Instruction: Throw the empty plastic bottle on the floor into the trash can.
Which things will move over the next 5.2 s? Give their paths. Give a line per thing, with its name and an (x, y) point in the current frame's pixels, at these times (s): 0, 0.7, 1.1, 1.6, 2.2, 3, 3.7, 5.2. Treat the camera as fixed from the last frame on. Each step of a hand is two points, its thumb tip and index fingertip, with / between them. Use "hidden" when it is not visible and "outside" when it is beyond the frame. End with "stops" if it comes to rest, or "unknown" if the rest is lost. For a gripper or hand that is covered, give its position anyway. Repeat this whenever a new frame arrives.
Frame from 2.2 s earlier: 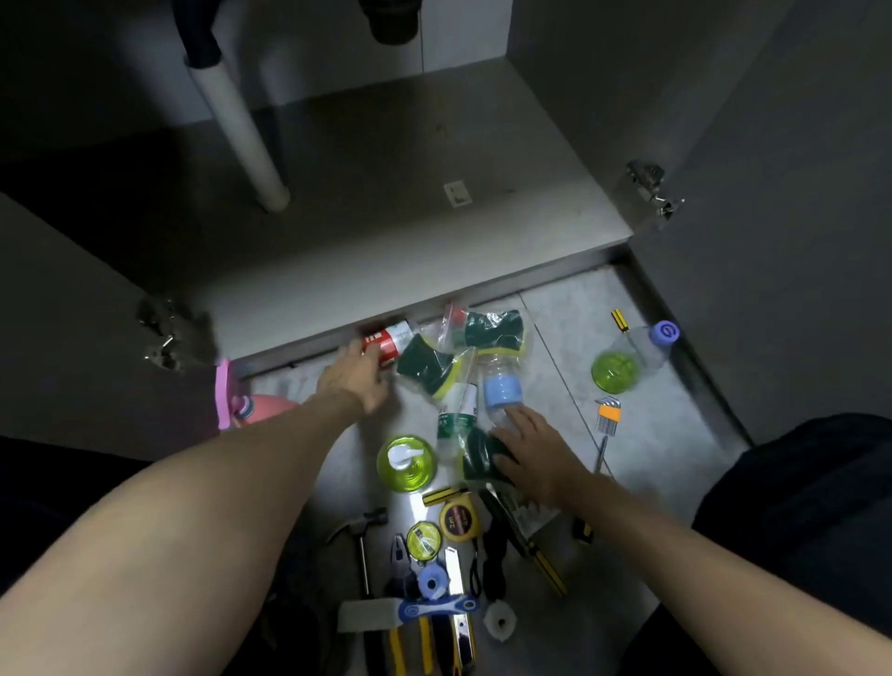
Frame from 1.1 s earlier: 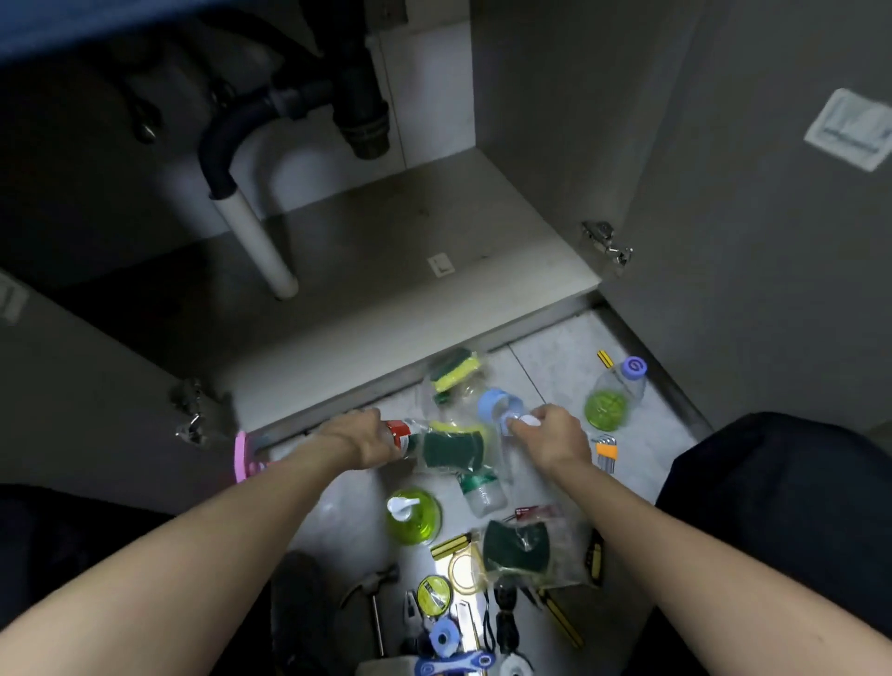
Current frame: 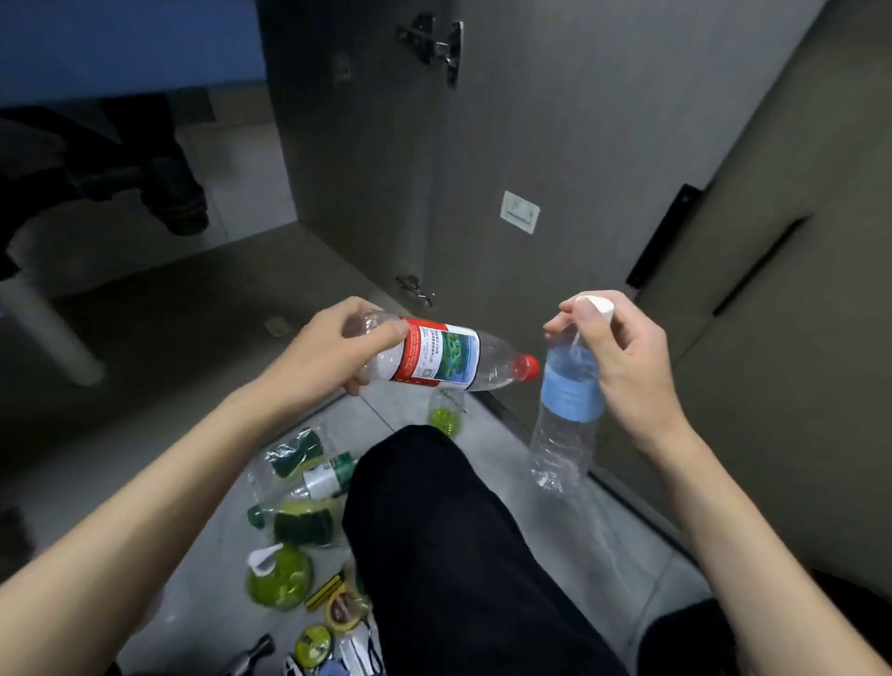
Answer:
red-label plastic bottle: (443, 355) (888, 668) (796, 669) outside stops
blue-label plastic bottle: (570, 401) outside outside outside stops
green-label plastic bottle: (318, 484) (318, 484) (318, 484) (318, 484) (318, 484) (341, 473) (360, 419) outside
red and white packaging card: (408, 547) (408, 547) (408, 547) (408, 547) (408, 547) (403, 551) (418, 424) outside
left hand: (406, 321)/(398, 322) outside/(890, 573) outside/(800, 668) (635, 414)/(623, 406) (293, 475)/(290, 479) (329, 484)/(320, 456) (363, 441)/(340, 423) (816, 662)/(800, 592)
right hand: (576, 300)/(562, 317) outside outside (650, 442)/(639, 434) (378, 440)/(381, 448) (429, 557)/(431, 545) (441, 428)/(441, 428) outside

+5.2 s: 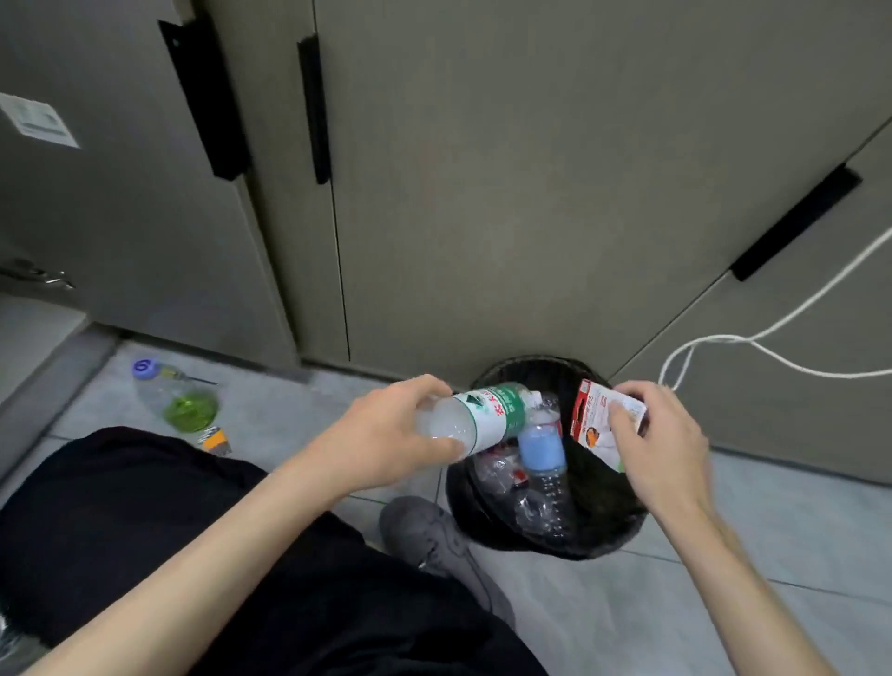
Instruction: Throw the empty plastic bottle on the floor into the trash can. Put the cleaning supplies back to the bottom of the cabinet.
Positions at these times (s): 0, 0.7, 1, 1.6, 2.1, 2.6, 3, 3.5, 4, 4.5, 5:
blue-label plastic bottle: (545, 467) (545, 467) (572, 453) (595, 454) (562, 446) (562, 446) hidden hidden hidden hidden hidden
green-label plastic bottle: (478, 418) (529, 418) (549, 418) (557, 444) (527, 421) (527, 421) hidden hidden hidden hidden hidden
green soap pump bottle: outside outside outside outside outside outside outside outside outside outside (60, 423)
purple-capped bottle of green liquid: (176, 397) (176, 397) (176, 397) (176, 397) (176, 397) (176, 397) (176, 397) (176, 397) (170, 401) (141, 399) (91, 372)
left hand: (466, 450)/(459, 399) (545, 405)/(557, 375) (536, 414)/(530, 373) (544, 438)/(550, 410) (511, 393)/(511, 357) outside outside outside outside outside (19, 392)/(17, 404)
right hand: (620, 408)/(618, 398) (583, 449)/(584, 451) (550, 429)/(566, 395) (576, 438)/(594, 428) (546, 390)/(557, 355) (167, 326)/(155, 330) outside (126, 606)/(131, 590) (129, 372)/(123, 349) (95, 359)/(94, 353) (65, 336)/(52, 333)

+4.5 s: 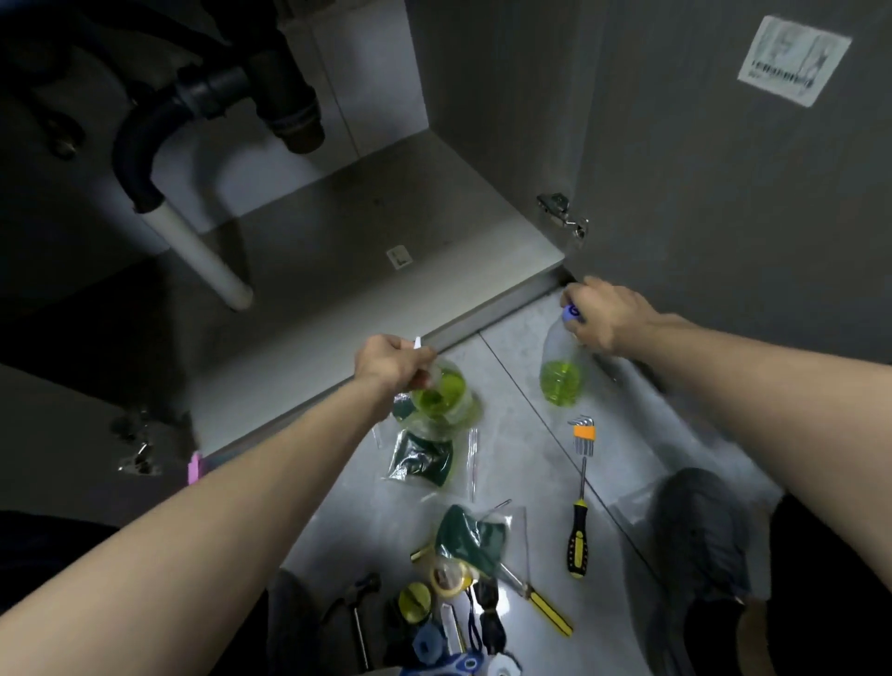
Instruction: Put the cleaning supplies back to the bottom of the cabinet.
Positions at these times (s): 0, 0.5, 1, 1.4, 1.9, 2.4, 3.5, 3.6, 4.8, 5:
green soap pump bottle: (438, 389) (500, 339) (507, 322) stops
purple-capped bottle of green liquid: (563, 361) (540, 313) (544, 300) stops
pink spray bottle: (195, 468) (195, 468) (195, 468) (195, 468) (195, 468) (237, 501) (462, 359) (467, 358) (457, 345) (457, 345)
bagged green sponge: (404, 407) (404, 407) (404, 407) (404, 407) (404, 407) (404, 407) (404, 407) (404, 407) (416, 392) (397, 408)
left hand: (433, 353)/(420, 358) (501, 307)/(494, 315) (506, 291)/(505, 296) (506, 294)/(502, 286) (402, 348)/(410, 347) (205, 479)/(192, 466) (457, 335)/(447, 340) (471, 327)/(459, 335) (407, 427)/(405, 389) (385, 441)/(380, 410)
right hand: (571, 317)/(570, 308) (556, 279)/(547, 271) (558, 274)/(549, 260) (553, 272)/(546, 250) (513, 296)/(497, 276) (414, 435)/(412, 422) (509, 397)/(509, 378) (503, 382)/(508, 355) (452, 432)/(464, 423) (435, 481)/(448, 458)

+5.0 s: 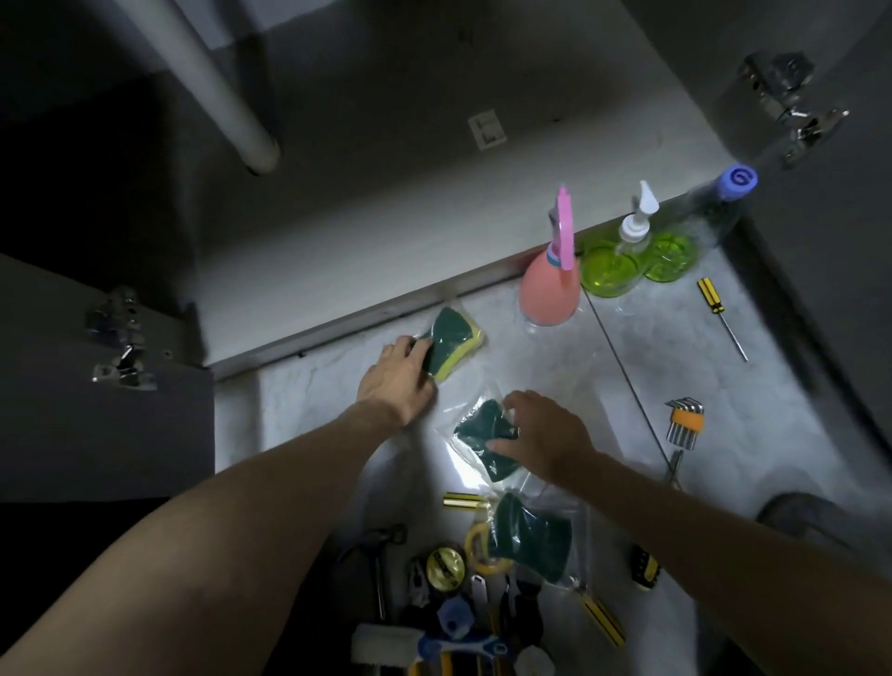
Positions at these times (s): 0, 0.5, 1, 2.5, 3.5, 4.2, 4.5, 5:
bagged green sponge: (450, 342) (368, 385) (376, 405) (398, 389) (369, 431) (484, 449) (486, 441) (432, 355)
bagged green sponge: (488, 436) (483, 380) (470, 392) (470, 332) hidden hidden hidden hidden
bagged green sponge: (531, 535) (531, 535) (531, 535) (507, 459) (437, 338) (451, 337) stops
left hand: (431, 381)/(428, 340) (383, 400)/(373, 434) (356, 427)/(373, 379) (394, 421)/(375, 381) (384, 456)/(343, 428) (464, 431)/(460, 453) (427, 505)/(421, 505) (390, 547)/(384, 532)
right hand: (487, 444)/(507, 418) (509, 375)/(520, 409) (494, 400)/(469, 363) (498, 474)/(522, 394) (478, 335)/(460, 302) (560, 401)/(564, 417) (474, 469)/(506, 402) (465, 373)/(422, 330)

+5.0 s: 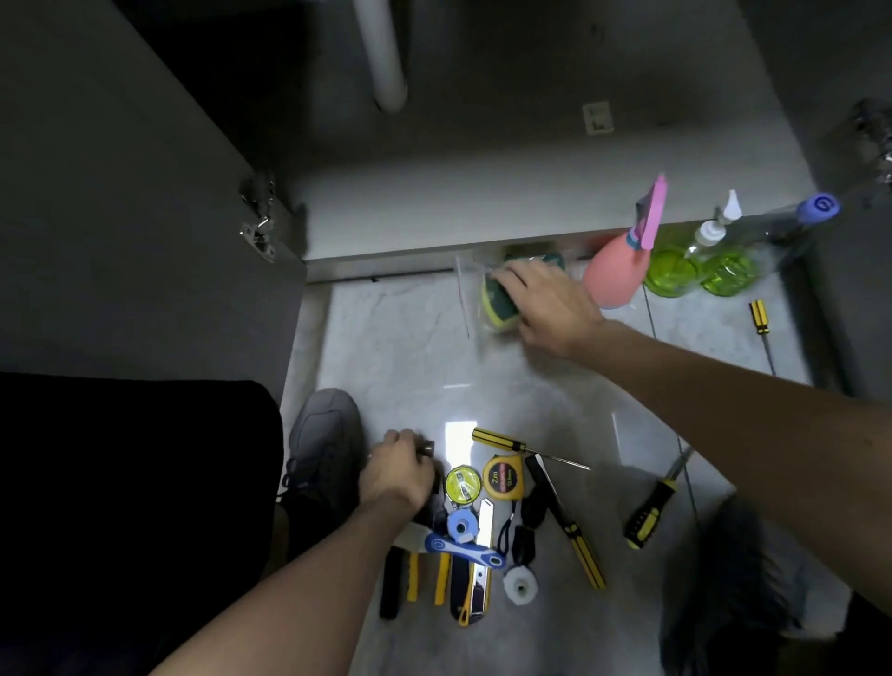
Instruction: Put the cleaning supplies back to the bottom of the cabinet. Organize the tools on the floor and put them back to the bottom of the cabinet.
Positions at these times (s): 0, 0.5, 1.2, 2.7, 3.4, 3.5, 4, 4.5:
bagged green sponge: (505, 295) (523, 277) stops
blue and white scrub brush: (439, 544) (439, 544) (454, 548) (495, 374) (550, 343) stops
claw hammer: (396, 557) (396, 557) (396, 557) (391, 493) (391, 472) (391, 457) (396, 454) (402, 477)
blue tape roll: (461, 524) (461, 524) (461, 524) (461, 524) (461, 524) (461, 524) (466, 526) (495, 467)
left hand: (423, 451)/(417, 440) (389, 508)/(386, 494) (424, 558)/(426, 526) (409, 510)/(401, 502) (400, 476)/(395, 470) (397, 454)/(392, 449) (396, 451)/(392, 441) (409, 490)/(403, 466)
right hand: (526, 320)/(500, 274) (546, 332)/(545, 281) (476, 564)/(474, 520) (509, 384)/(508, 379) (542, 410)/(536, 400) (532, 439)/(527, 426) (469, 540)/(474, 513) (500, 481)/(498, 466)

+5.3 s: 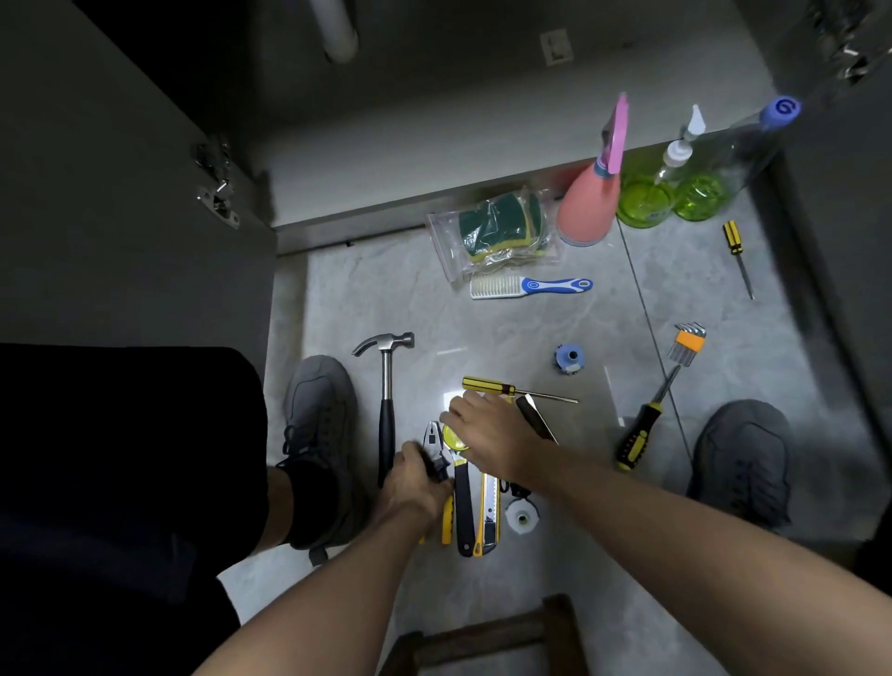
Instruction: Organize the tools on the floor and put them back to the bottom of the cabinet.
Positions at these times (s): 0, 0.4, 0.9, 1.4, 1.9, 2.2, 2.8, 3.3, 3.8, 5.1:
tape roll with yellow-green label: (454, 436) (577, 343) (591, 349) (585, 368) (601, 403) stops
yellow-handled pliers: (435, 464) (432, 444) (419, 395) (401, 391) (400, 394) (394, 399) stops
adjustable wrench: (463, 492) (463, 492) (463, 492) (463, 492) (463, 492) (463, 492) (465, 482) (432, 417) (429, 405) (429, 405)
yellow utility knife: (488, 506) (488, 506) (488, 506) (488, 506) (488, 506) (488, 506) (488, 506) (483, 500) (465, 434) (470, 446)
left hand: (454, 478)/(428, 460) (453, 456)/(424, 439) (436, 414)/(409, 399) (417, 405)/(389, 391) (422, 427)/(383, 410) (420, 435)/(376, 428) (478, 473)/(456, 474) (438, 410)/(426, 418) (399, 411)/(399, 419) (480, 393)/(493, 376)
right hand: (464, 457)/(452, 424) (571, 358)/(584, 337) (598, 356)/(599, 357) (582, 388)/(583, 366) (507, 445)/(509, 428) (519, 409)/(521, 395) (512, 524)/(515, 493) (474, 482)/(499, 482) (461, 421)/(484, 432) (516, 544)/(511, 495)

